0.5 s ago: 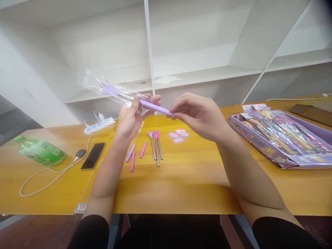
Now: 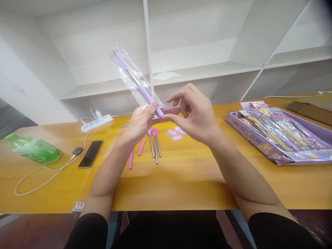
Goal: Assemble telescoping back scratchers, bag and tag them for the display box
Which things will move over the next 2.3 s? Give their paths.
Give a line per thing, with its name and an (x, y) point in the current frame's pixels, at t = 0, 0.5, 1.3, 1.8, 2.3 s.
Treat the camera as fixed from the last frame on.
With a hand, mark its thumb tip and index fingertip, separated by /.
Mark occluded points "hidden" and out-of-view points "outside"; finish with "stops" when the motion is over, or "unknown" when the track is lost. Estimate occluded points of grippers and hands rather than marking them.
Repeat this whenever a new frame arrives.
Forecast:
purple telescoping back scratcher: (139, 86) (133, 92) (150, 102) (140, 96) (133, 95)
clear plastic sleeve bag: (135, 82) (129, 91) (147, 103) (136, 96) (128, 94)
left hand: (160, 100)/(167, 111) (153, 98)/(159, 108) (160, 103)/(163, 118) (161, 107)/(165, 108) (163, 105)/(167, 108)
right hand: (161, 116)/(168, 106) (163, 111)/(165, 112) (169, 127)/(175, 126) (164, 116)/(169, 109) (164, 110)/(167, 107)

